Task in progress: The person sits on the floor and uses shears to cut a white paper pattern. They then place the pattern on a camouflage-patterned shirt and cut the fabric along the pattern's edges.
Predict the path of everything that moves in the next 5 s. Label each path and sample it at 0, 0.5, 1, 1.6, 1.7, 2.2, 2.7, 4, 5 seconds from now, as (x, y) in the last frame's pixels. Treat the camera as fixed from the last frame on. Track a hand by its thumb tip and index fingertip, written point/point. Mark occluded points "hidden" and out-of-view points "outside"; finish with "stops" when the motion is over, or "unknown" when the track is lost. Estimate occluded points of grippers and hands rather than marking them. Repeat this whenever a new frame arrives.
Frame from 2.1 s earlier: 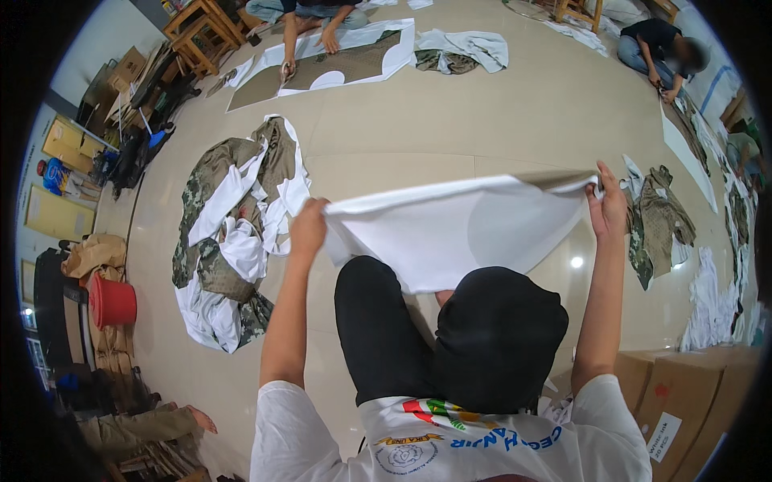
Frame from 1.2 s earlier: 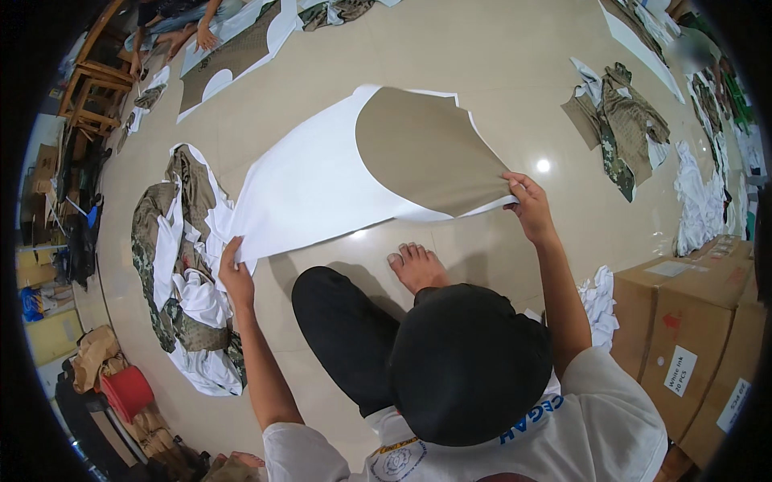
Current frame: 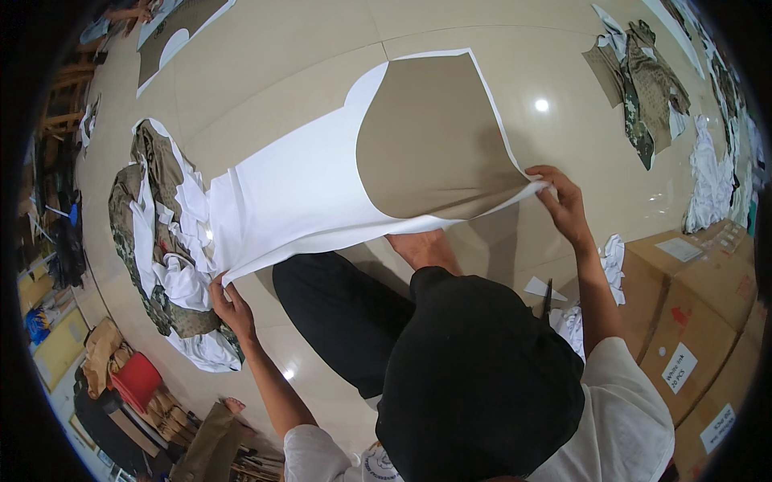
white fabric piece with olive printed panel: (392, 151) (397, 134) stops
left hand: (226, 282)/(225, 273) (225, 215)/(221, 208) (223, 214)/(221, 210) (222, 209)/(221, 206) (222, 209)/(221, 206) (222, 206)/(220, 203) (224, 202)/(222, 203) (351, 196)/(350, 187) (354, 195)/(351, 188)
right hand: (536, 190)/(532, 180) (475, 73)/(485, 80) (467, 64)/(482, 68) (465, 60)/(480, 62) (465, 60)/(480, 62) (464, 58)/(480, 61) (465, 57)/(482, 59) (481, 84)/(494, 76) (481, 83)/(496, 73)

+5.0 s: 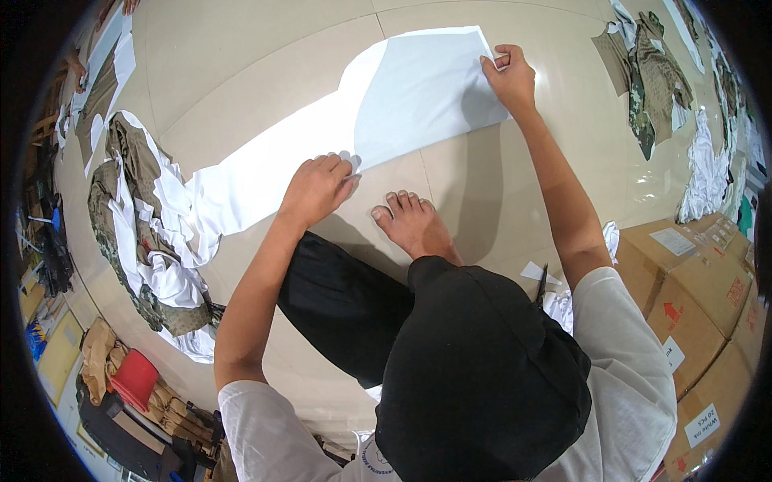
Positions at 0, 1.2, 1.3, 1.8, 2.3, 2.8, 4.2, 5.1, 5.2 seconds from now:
white fabric piece with olive printed panel: (393, 108) (391, 99) (391, 99) (397, 99) (446, 106) (447, 102) (469, 101) stops
black shears: (542, 286) (542, 286) (542, 286) (542, 286) (542, 286) (542, 286) (543, 297) (546, 299) (554, 300)
left hand: (345, 179)/(343, 172) (440, 138)/(425, 96) (442, 138)/(426, 96) (449, 138)/(434, 98) (421, 129)/(395, 93) stops
right hand: (484, 60)/(499, 51) (434, 100)/(445, 68) (434, 97)/(451, 65) (462, 97)/(490, 69) (513, 87)/(537, 63) (474, 98)/(499, 69) (524, 311)/(538, 298) (531, 317)/(540, 307) (539, 315)/(541, 312)

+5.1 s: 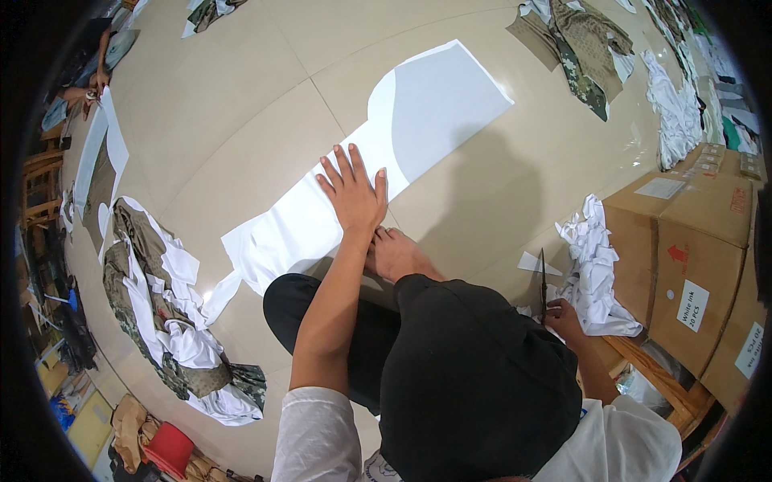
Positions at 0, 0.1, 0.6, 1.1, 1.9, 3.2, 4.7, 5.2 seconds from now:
black shears: (544, 293) (551, 290) (531, 246) (491, 201) (452, 221) (426, 209) stops
right hand: (543, 318)/(550, 306) (549, 313)/(551, 311) (524, 277)/(530, 271) (494, 236)/(496, 233) (461, 241)/(477, 249) (435, 232)/(448, 241) (434, 238)/(447, 248) (434, 237)/(444, 248)

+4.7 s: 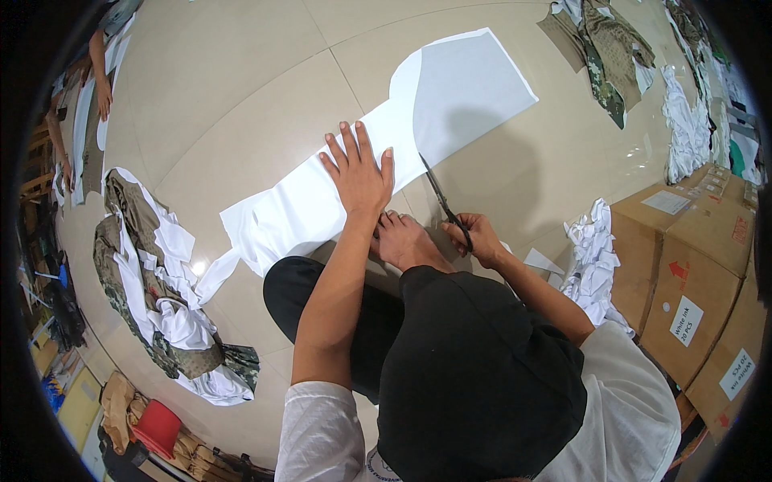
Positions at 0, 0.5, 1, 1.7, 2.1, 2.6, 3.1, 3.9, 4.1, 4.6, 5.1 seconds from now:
black shears: (445, 206) (445, 204) (438, 192) (434, 192) (432, 193) (430, 196) (426, 181) (423, 181) (422, 181) (419, 167) (417, 169)
right hand: (443, 226)/(455, 236) (443, 225)/(452, 236) (436, 211)/(445, 223) (430, 211)/(440, 223) (427, 212)/(434, 224) (423, 214)/(429, 225) (420, 200)/(427, 215) (415, 201)/(420, 213) (414, 201)/(418, 214) (410, 188)/(416, 201) (405, 188)/(409, 199)

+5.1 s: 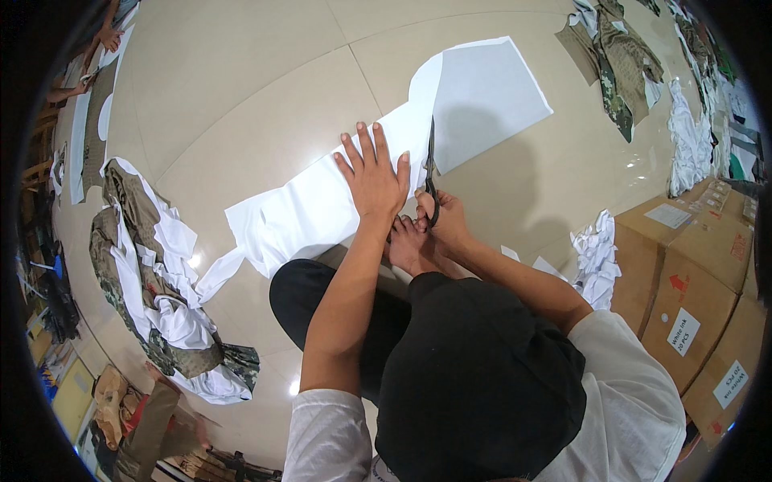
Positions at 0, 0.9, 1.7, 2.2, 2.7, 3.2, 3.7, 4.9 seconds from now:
black shears: (429, 174) (430, 154) (429, 151) (431, 139) (429, 134) (430, 128) (430, 123) (437, 114)
right hand: (417, 192)/(421, 203) (417, 172)/(420, 187) (412, 168)/(415, 180) (416, 153)/(418, 167) (413, 149)/(415, 161) (415, 140)/(417, 155) (416, 136)/(419, 151) (423, 127)/(429, 138)

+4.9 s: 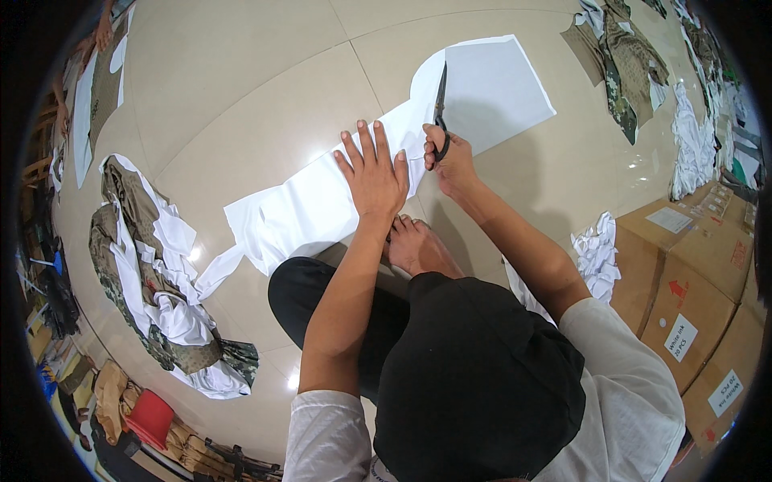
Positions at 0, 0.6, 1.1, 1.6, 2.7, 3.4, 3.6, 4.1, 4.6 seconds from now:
white fabric piece with olive printed panel: (479, 96) hidden hidden (488, 94) (496, 90) (496, 90) (484, 94) (458, 100) (397, 133)
black shears: (439, 112) (447, 100) (447, 100) (450, 98) (475, 95) (552, 211) (589, 298) (605, 236) (504, 212)
white fabric offcut: hidden hidden hidden (328, 196) (326, 196) (513, 219) (553, 284) (574, 303) (574, 303)
right hand: (425, 126)/(430, 137) (436, 113)/(440, 126) (435, 115)/(443, 126) (439, 110)/(447, 122) (464, 115)/(469, 126) (552, 266)/(538, 247) (576, 314)/(578, 302) (583, 255)/(594, 247) (496, 233)/(503, 243)

